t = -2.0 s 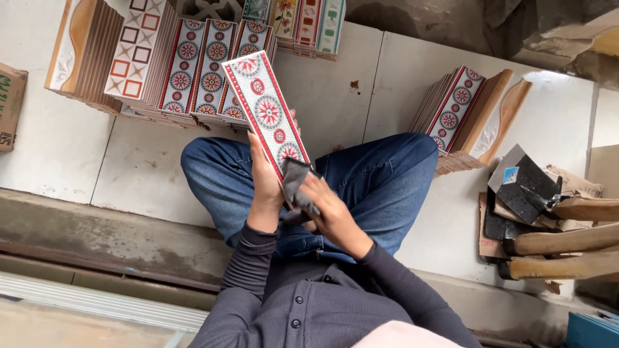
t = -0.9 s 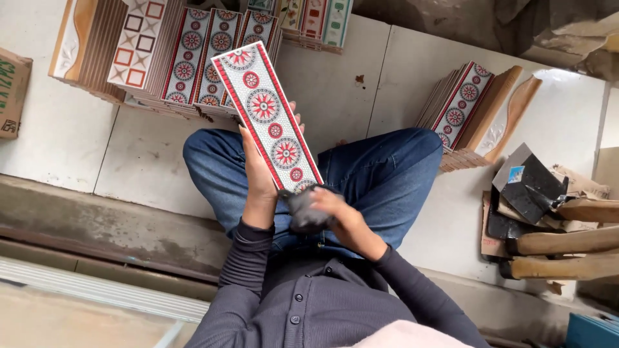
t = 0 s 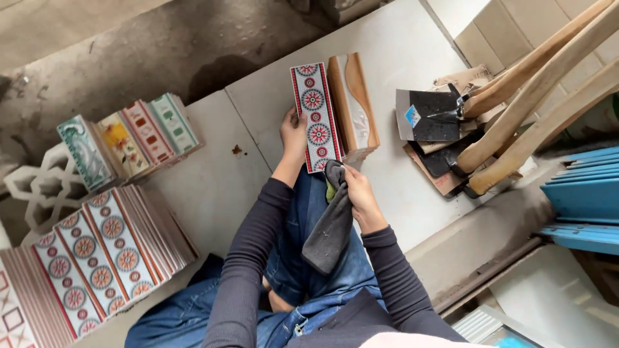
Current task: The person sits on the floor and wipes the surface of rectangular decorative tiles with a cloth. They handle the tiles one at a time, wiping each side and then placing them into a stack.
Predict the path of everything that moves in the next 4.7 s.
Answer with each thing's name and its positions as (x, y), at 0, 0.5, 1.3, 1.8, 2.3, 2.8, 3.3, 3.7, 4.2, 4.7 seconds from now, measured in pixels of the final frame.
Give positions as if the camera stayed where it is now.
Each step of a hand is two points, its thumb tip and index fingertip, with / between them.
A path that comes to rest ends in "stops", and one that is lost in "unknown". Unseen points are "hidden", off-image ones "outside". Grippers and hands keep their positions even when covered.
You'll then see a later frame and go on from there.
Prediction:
orange medallion patterned tile: (120, 244) (120, 244) (120, 244) (120, 244) (120, 244) (126, 244) (120, 237) (165, 259) (176, 268) (197, 266)
gray and green cloth: (331, 218) (332, 208) (330, 208) (303, 211) (197, 277) (180, 289) (195, 299) (238, 328) (196, 222) (116, 234)
left hand: (303, 114)/(296, 107) (312, 111)/(301, 105) (314, 118)/(305, 106) (274, 154)/(267, 143) (170, 272)/(119, 296) (161, 278)/(102, 308) (166, 291)/(107, 315) outside/(144, 284) (151, 323)/(176, 266) (159, 305)/(183, 259)
right hand: (343, 164)/(336, 163) (347, 157)/(346, 152) (341, 156)/(341, 153) (294, 169)/(295, 184) (172, 263)/(176, 244) (149, 272)/(152, 246) (151, 276)/(142, 241) (209, 298)/(190, 269) (208, 192)/(186, 167) (139, 257)/(104, 252)

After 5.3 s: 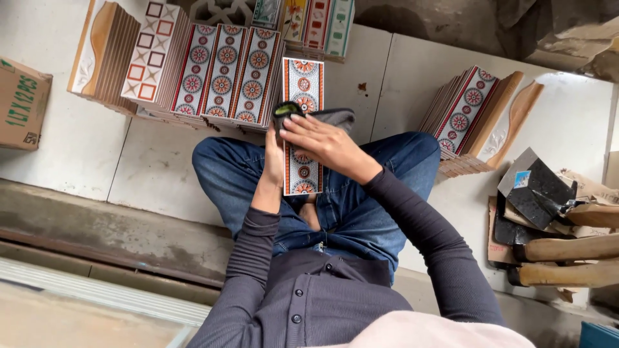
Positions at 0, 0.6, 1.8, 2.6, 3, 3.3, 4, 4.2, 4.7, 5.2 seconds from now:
orange medallion patterned tile: (304, 127) (279, 97) (320, 107) (298, 103) (303, 109) (305, 115) (306, 148) (311, 148) (314, 157) (314, 154)
gray and green cloth: (311, 118) (299, 168) (316, 112) (316, 172) (306, 189) (304, 163) (324, 163) (340, 107) (313, 112) (337, 130)
left hand: (268, 109)/(306, 111) (249, 98)/(291, 91) (312, 126)/(315, 108) (290, 130)/(317, 118) (292, 133)/(311, 117) (294, 135)/(313, 121) (291, 142)/(315, 130) (290, 145)/(322, 133) (306, 157)/(328, 143) (308, 152)/(321, 135)
right hand: (291, 149)/(279, 132) (295, 193)/(286, 185) (325, 121)/(326, 87) (303, 148)/(301, 115) (307, 137)/(303, 104) (301, 155)/(295, 126) (300, 153)/(284, 139) (312, 117)/(293, 96) (318, 126)/(301, 109) (311, 147)/(289, 134)

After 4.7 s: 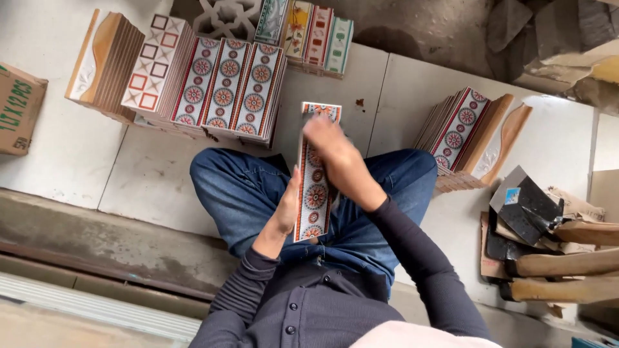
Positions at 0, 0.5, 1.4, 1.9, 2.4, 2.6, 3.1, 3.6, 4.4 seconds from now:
orange medallion patterned tile: (316, 174) (315, 171) (335, 185) (310, 168) (288, 132) (277, 131) (288, 135) (302, 145) (324, 174)
gray and green cloth: (317, 130) (340, 148) (351, 114) (330, 170) (314, 186) (312, 180) (324, 192) (326, 158) (355, 128)
left hand: (310, 174)/(331, 160) (311, 169)/(323, 152) (320, 180)/(345, 174) (288, 159)/(320, 157) (264, 141)/(301, 129) (254, 142)/(287, 124) (263, 144)/(294, 127) (293, 140)/(299, 166) (318, 168)/(321, 149)
right hand: (321, 144)/(305, 127) (314, 164)/(294, 151) (348, 139)/(343, 112) (313, 190)/(300, 176) (298, 209)/(288, 188) (318, 183)/(310, 163) (299, 213)/(291, 193) (333, 148)/(324, 122) (362, 133)/(361, 108)

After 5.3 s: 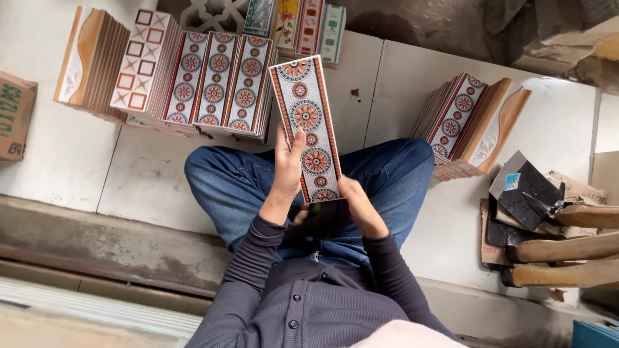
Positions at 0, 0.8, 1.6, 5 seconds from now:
orange medallion patterned tile: (309, 135) (465, 110) (465, 112) (465, 116)
gray and green cloth: (324, 217) (398, 189) (405, 185) (298, 152)
left hand: (304, 130)/(298, 112) (451, 106)/(447, 94) (446, 111)/(443, 100) (269, 115)/(243, 92)
right hand: (332, 176)/(319, 180) (448, 153)/(444, 156) (463, 154)/(448, 159) unknown

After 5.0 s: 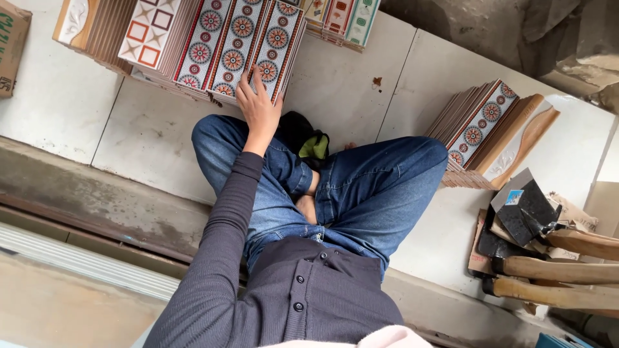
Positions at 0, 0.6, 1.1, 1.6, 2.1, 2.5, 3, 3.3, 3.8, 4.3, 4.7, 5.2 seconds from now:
orange medallion patterned tile: (272, 55) (276, 60) (278, 88) (267, 78) (320, 78) (362, 136) (353, 139) (350, 177) (347, 168) (350, 156) (336, 129) (313, 114)
gray and green cloth: (305, 140) (305, 140) (305, 140) (297, 135) (331, 121) (351, 173) (336, 181) (362, 140) (433, 114) (379, 122) (334, 173) (302, 185)
left hand: (279, 96)/(255, 68) (284, 101)/(262, 72) (288, 129)/(259, 105) (279, 119)/(252, 99) (309, 133)/(288, 112) (333, 188)/(306, 137) (333, 199)/(332, 165) (342, 224)/(345, 190) (340, 221)/(344, 185) (342, 216)/(340, 179) (311, 189)/(320, 166) (281, 168)/(282, 149)

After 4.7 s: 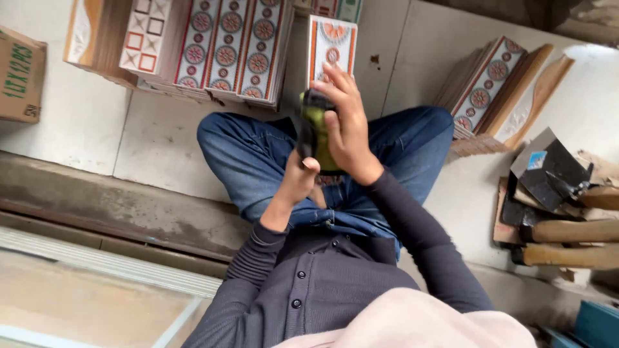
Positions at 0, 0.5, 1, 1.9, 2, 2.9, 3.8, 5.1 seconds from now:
orange medallion patterned tile: (330, 104) (309, 97) (298, 95) (334, 128) (335, 130) (309, 110) (326, 107) (319, 122)
gray and green cloth: (317, 130) (290, 151) (291, 157) (332, 60) (354, 54) (342, 185) (317, 154) (313, 34)
left hand: (311, 166)/(320, 145) (284, 154)/(282, 135) (293, 147)/(302, 132) (326, 173)/(327, 146) (329, 170)/(329, 147) (262, 137)/(312, 107) (306, 131)/(306, 106) (299, 142)/(328, 130)
right hand: (319, 125)/(310, 102) (291, 150)/(297, 126) (302, 153)/(287, 140) (325, 35)/(338, 27) (351, 34)/(355, 31) (323, 165)/(329, 159) (327, 123)/(337, 103) (314, 38)/(320, 7)

